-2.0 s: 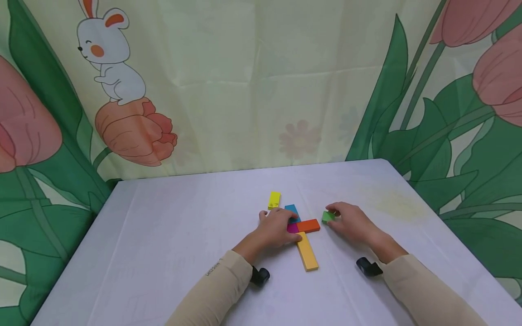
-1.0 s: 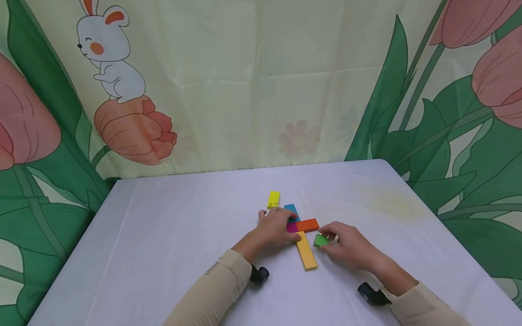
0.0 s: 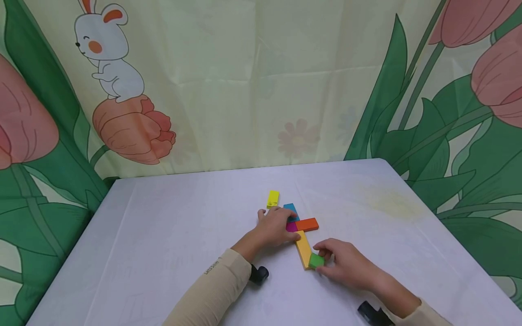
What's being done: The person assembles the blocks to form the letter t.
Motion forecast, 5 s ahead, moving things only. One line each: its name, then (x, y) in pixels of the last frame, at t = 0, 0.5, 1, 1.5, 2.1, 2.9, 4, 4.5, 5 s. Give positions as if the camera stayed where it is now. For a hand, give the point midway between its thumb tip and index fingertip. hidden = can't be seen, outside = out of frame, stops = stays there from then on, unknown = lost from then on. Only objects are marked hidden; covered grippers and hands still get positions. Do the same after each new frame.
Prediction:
small green block: (316, 262) (318, 270) (318, 275) stops
right hand: (317, 263) (318, 271) (320, 279) stops

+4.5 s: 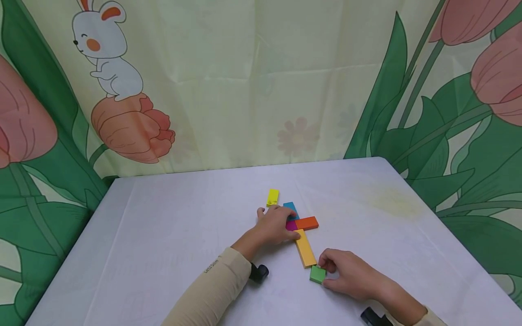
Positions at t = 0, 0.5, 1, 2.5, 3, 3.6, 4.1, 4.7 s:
left hand: (301, 227) (302, 227) (301, 227) (301, 228) (301, 227) (300, 225) (280, 204) (272, 202)
right hand: (323, 278) (323, 279) (324, 278) (307, 231) (303, 229) stops

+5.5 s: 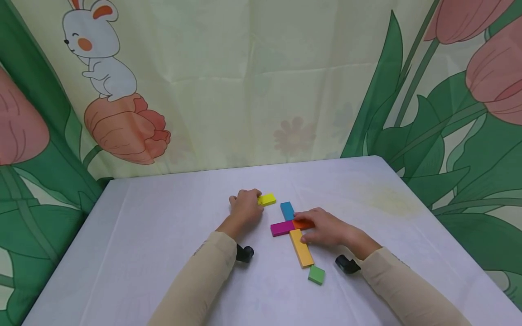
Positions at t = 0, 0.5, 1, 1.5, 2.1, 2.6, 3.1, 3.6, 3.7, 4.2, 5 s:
bright yellow rectangular block: (267, 200) (266, 205) (266, 209) (256, 217) (277, 239) (283, 249) (283, 255) (298, 267) (303, 271) (327, 285) (339, 283)
left hand: (264, 202) (264, 204) (265, 211) (255, 219) (276, 244) (282, 254) (284, 258) (298, 272) (303, 276) (327, 290) (340, 287)

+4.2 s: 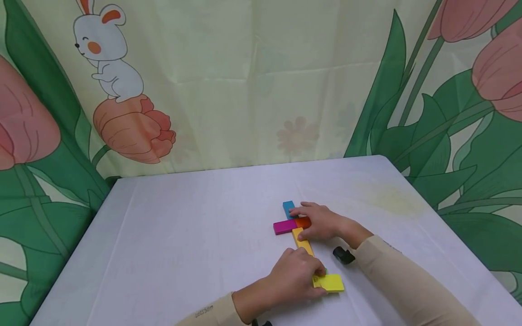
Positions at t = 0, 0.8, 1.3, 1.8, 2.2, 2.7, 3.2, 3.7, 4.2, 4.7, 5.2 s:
bright yellow rectangular block: (329, 283) (342, 282) stops
left hand: (329, 288) (342, 286) (345, 286) (343, 283) (331, 279) (327, 279) (329, 278) (337, 283) stops

